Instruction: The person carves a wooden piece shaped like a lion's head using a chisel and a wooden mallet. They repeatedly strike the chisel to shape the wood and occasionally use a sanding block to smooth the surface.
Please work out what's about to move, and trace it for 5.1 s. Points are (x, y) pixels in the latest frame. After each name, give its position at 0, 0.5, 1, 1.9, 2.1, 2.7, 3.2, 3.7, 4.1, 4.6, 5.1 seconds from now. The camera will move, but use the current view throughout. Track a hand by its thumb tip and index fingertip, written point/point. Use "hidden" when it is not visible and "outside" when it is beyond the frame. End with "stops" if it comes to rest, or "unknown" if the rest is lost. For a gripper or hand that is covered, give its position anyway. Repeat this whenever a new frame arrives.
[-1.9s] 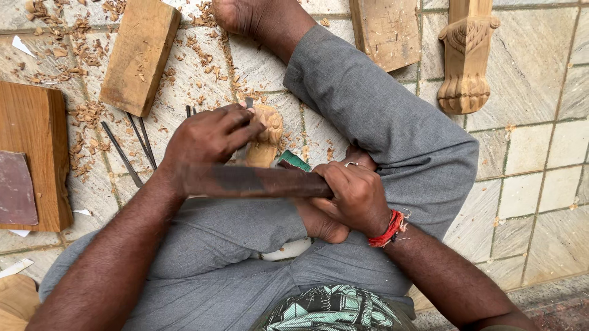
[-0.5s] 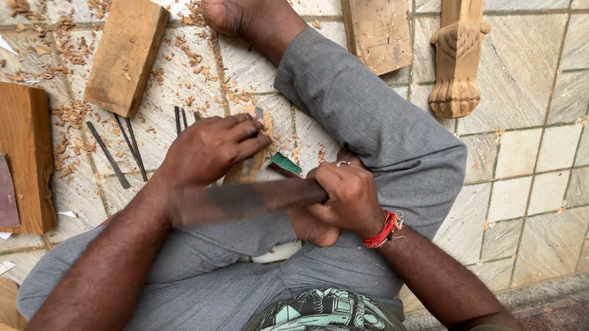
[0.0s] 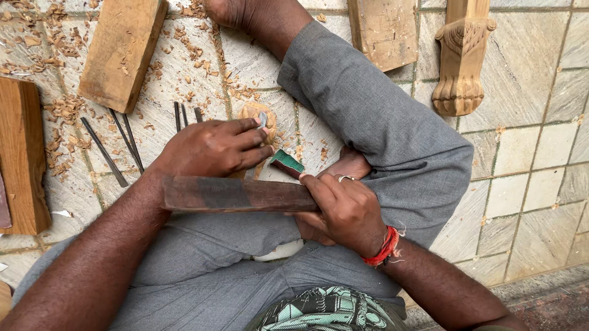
dark wooden mallet: (250, 195) (245, 213) (248, 210) (244, 214) (251, 190) (252, 216) (259, 193) (348, 97) (333, 87) (291, 59) (360, 66)
wide flat steel chisel: (262, 124) (262, 143) (259, 138) (260, 143) (261, 137) (268, 134) (265, 134) (232, 87) (242, 84) (255, 80) (240, 71)
left hand: (249, 159)/(271, 148) (253, 156)/(274, 139) (249, 158)/(271, 139) (244, 152)/(272, 143) (247, 152)/(274, 138) (271, 162)/(282, 144) (281, 167)/(288, 140) (248, 96)/(241, 78) (257, 99)/(249, 82) (263, 99)/(254, 86) (258, 92)/(253, 86)
right hand: (298, 219)/(307, 181) (299, 222)/(305, 182) (300, 215)/(310, 185) (297, 216)/(305, 186) (294, 216)/(304, 183) (304, 221)/(309, 194) (298, 214)/(317, 192) (335, 172)/(354, 142) (338, 165)/(370, 122) (344, 114)/(345, 55) (361, 130)/(384, 63)

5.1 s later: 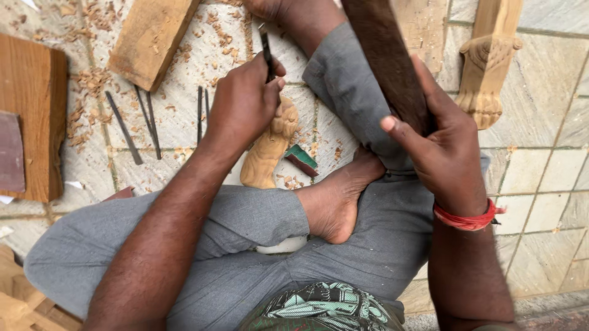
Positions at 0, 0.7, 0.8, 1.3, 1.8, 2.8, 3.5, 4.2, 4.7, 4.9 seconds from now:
dark wooden mallet: (388, 60) (374, 76) (374, 76) (368, 77) (372, 77) (365, 76) (360, 74) (364, 76) (363, 84) (360, 85)
wide flat steel chisel: (268, 57) (233, 84) (225, 84) (233, 70) (158, 113) (154, 130) stops
thin narrow steel chisel: (200, 120) (200, 120) (200, 120) (200, 120) (200, 120) (193, 98) (225, 68) (217, 71) (225, 93) (238, 86)
left hand: (283, 80)/(279, 73) (257, 89)/(259, 84) (253, 89)/(250, 81) (259, 77)/(245, 52) (165, 123)/(151, 130) (213, 113)/(200, 121) (211, 71)/(207, 66) (209, 83)/(201, 74) (229, 88)/(228, 97) (238, 73)/(244, 78)
right hand: (383, 121)/(412, 59) (366, 123)/(382, 74) (365, 123)/(381, 74) (361, 126)/(378, 77) (362, 126)/(374, 82) (357, 128)/(376, 74) (353, 124)/(373, 74) (358, 125)/(379, 73) (354, 123)/(376, 73) (352, 124)/(375, 74)

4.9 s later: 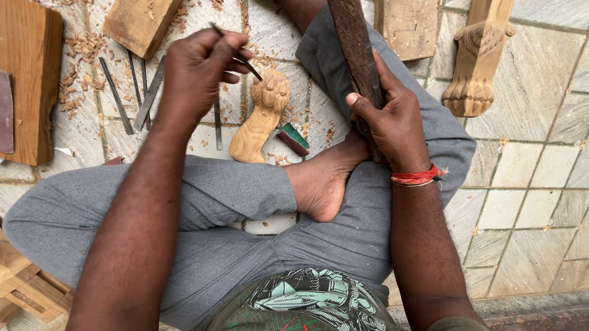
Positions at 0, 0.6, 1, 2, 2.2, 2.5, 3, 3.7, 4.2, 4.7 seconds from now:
dark wooden mallet: (358, 61) (351, 63) (353, 66) (357, 37) (354, 41) (369, 42) (356, 45) (366, 39) (337, 32) (355, 27)
thin narrow steel chisel: (237, 52) (245, 47) (257, 49) (283, 47) (281, 50) (279, 50) (280, 53) (253, 48) (268, 48) (273, 48)
left hand: (237, 39)/(243, 46) (255, 56)/(258, 51) (263, 60)/(262, 39) (278, 61)/(284, 51) (279, 63)/(285, 54) (279, 64)/(283, 55) (277, 66)/(280, 57) (259, 56)/(258, 49) (269, 62)/(268, 54) (269, 66)/(269, 61)
right hand: (347, 100)/(373, 51) (342, 102)/(367, 53) (341, 102)/(364, 54) (353, 76)/(361, 16) (354, 80)/(365, 16) (358, 79)/(374, 16) (359, 87)/(368, 27) (367, 77)/(385, 20) (351, 67)/(355, 11) (360, 65)/(363, 11)

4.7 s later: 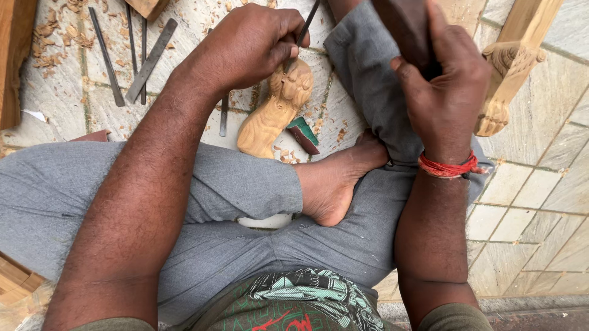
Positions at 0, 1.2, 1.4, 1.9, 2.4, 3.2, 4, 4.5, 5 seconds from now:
dark wooden mallet: (405, 28) (388, 31) (378, 28) (387, 26) (402, 28) (414, 37) (365, 64) (357, 45) (384, 28)
thin narrow steel chisel: (305, 32) (303, 33) (301, 34) (330, 41) (343, 35) (343, 52) (325, 69) (328, 70) (329, 39)
left hand: (297, 52)/(297, 46) (296, 47)/(296, 43) (295, 51)/(295, 46) (296, 66)/(297, 58) (297, 55)/(292, 46) (286, 57)/(285, 53) (280, 63)/(276, 56) (275, 68)/(282, 62) (278, 35)/(275, 36)
right hand: (398, 69)/(420, 13) (384, 69)/(411, 11) (386, 70)/(410, 13) (391, 80)/(421, 24) (393, 76)/(432, 21) (404, 80)/(448, 37) (383, 85)/(392, 59) (392, 95)/(421, 66) (398, 82)/(429, 48)

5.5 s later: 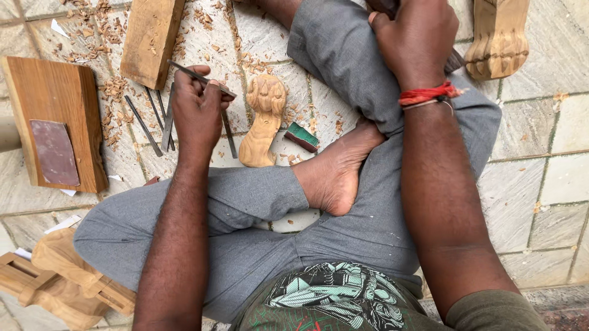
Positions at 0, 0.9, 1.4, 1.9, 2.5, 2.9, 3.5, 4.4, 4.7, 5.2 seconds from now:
dark wooden mallet: (387, 7) (404, 21) (388, 8) outside outside outside (308, 45) (314, 48) (304, 53) (347, 44)
thin narrow steel chisel: (202, 80) (214, 120) (204, 144) stops
long dark steel gouge: (143, 125) (143, 125) (143, 125) (143, 125) (140, 130) (199, 80) (232, 68) (239, 72) (239, 70) (215, 77)
left hand: (211, 81)/(206, 71) (221, 129)/(211, 132) (187, 126)/(185, 127) (152, 129)/(147, 136) (155, 124)/(147, 136) (225, 98)/(216, 83) (249, 82)/(245, 71) (253, 85)/(248, 76) (253, 84)/(247, 78) (239, 82)/(233, 80)
right hand: (377, 15)/(396, 5) (374, 9)/(393, 6) (373, 12)/outside (382, 5)/outside (385, 5)/outside outside (301, 73)/(304, 30) (304, 77)/(308, 36) (303, 79)/(300, 30) (327, 62)/(337, 45)

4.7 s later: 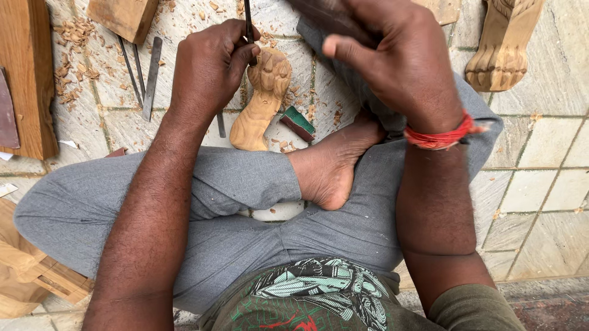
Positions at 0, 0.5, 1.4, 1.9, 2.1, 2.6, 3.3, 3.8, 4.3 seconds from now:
dark wooden mallet: (336, 17) (385, 15) (370, 21) (335, 18) (334, 21) (362, 25) (348, 13) (353, 8) (332, 16)
long dark steel gouge: (249, 26) (217, 29) (247, 29) (248, 29) (234, 29) (212, 26) (228, 29) (245, 31) (252, 33)
left hand: (258, 46)/(253, 38) (241, 41)/(233, 38) (253, 42)/(256, 37) (255, 48)/(252, 45) (248, 48)/(244, 47) (237, 42)/(233, 35) (240, 44)/(240, 38) (246, 39)/(254, 39) (255, 43)/(257, 39)
right hand: (328, 46)/outside (359, 32)/(372, 15) (348, 40)/(361, 25) (338, 53)/outside (342, 56)/(353, 7) (346, 48)/(358, 25) (347, 53)/outside (345, 37)/outside (323, 46)/outside

